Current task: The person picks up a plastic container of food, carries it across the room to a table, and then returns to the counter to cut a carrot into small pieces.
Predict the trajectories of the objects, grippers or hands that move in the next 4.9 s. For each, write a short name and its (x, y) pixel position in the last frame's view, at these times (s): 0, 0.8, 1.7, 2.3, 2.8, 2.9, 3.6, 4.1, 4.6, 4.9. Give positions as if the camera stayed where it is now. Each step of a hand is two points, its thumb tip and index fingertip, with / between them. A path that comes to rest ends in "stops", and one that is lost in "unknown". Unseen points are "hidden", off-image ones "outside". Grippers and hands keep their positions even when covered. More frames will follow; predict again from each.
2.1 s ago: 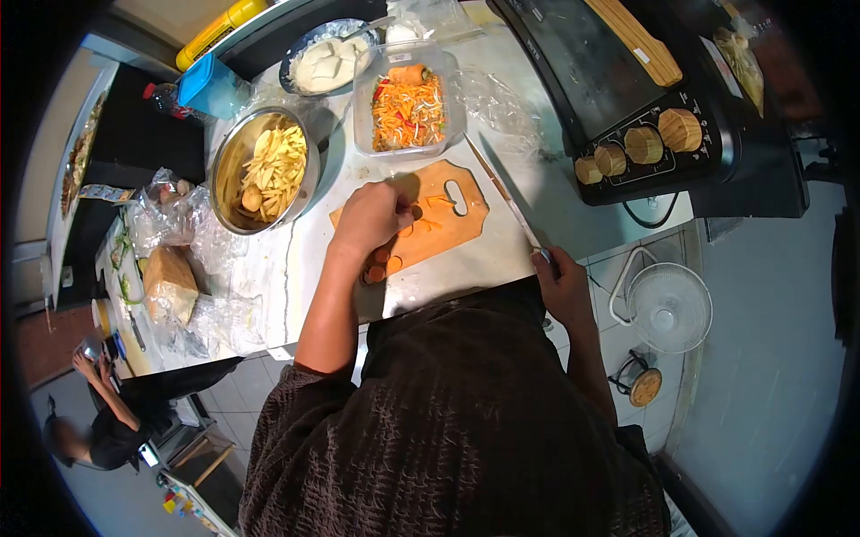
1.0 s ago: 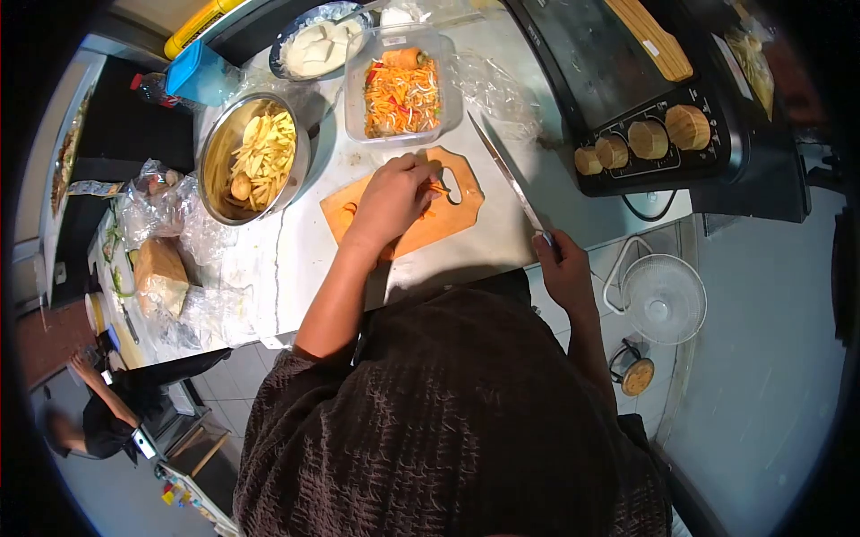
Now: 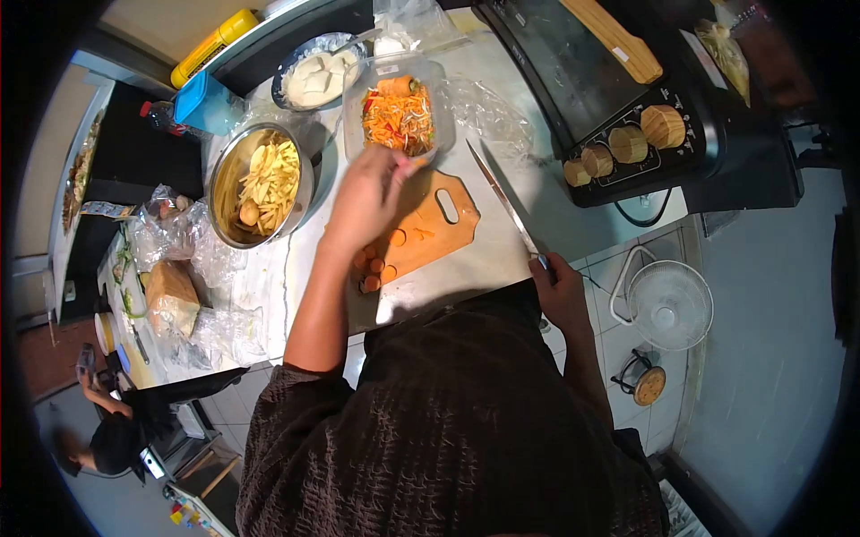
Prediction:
long kitchen knife: (511, 209) (507, 208) (501, 202) (510, 189) (519, 196) (508, 207) (444, 234) (437, 234) (408, 245) (410, 245)
left hand: (409, 169)/(403, 166) (414, 212)/(413, 206) (420, 229)/(418, 225) (420, 225)/(415, 220) (371, 146)/(372, 140) (374, 173)/(372, 167) (388, 293)/(382, 294) (360, 291)/(361, 300) (359, 243)/(352, 247) (368, 217)/(361, 231)
right hand: (533, 259)/(537, 263) (530, 260)/(535, 262) (527, 254)/(531, 258) (541, 242)/(543, 245) (554, 244)/(563, 253) (548, 251)/(556, 261) (483, 264)/(496, 269) (468, 271)/(479, 275) (447, 277)/(459, 279) (444, 278)/(459, 281)

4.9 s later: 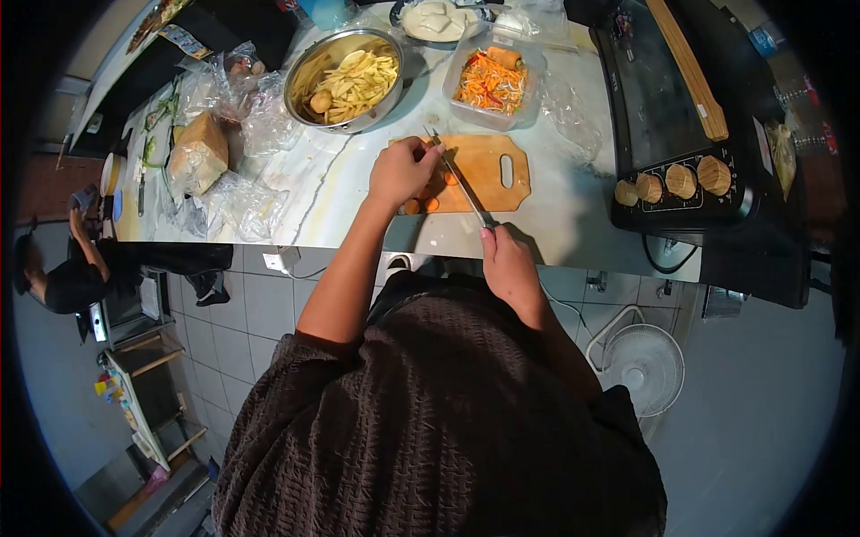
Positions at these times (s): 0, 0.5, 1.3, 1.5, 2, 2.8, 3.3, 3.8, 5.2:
left hand: (441, 146)/(425, 157) (448, 148)/(431, 156) (447, 145)/(433, 152) (447, 144)/(432, 149) (450, 185)/(443, 171) (457, 183)/(448, 180) (449, 175)/(443, 173) stops
right hand: (484, 228)/(492, 239) (482, 226)/(492, 238) (474, 221)/(486, 234) (474, 220)/(485, 233) (502, 230)/(510, 241) (499, 233)/(508, 245) (496, 231)/(504, 244) (484, 226)/(493, 236) (475, 213)/(489, 222)

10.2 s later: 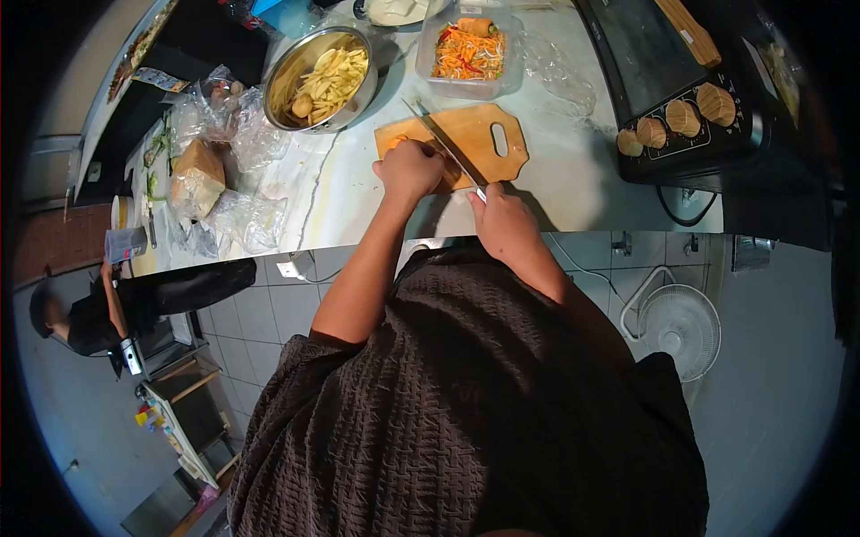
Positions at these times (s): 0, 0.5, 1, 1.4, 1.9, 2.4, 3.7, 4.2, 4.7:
left hand: (442, 156)/(433, 160) (441, 154)/(433, 157) (443, 149)/(438, 151) (464, 156)/(469, 144) (433, 152)/(425, 150) (441, 157)/(434, 155) stops
right hand: (472, 192)/(491, 198) (482, 189)/(502, 194) (492, 186)/(513, 188) (494, 188)/(513, 189) (481, 202)/(492, 214) (488, 205)/(502, 212) (468, 200)/(484, 208) (464, 192)/(481, 202) (470, 192)/(488, 197)

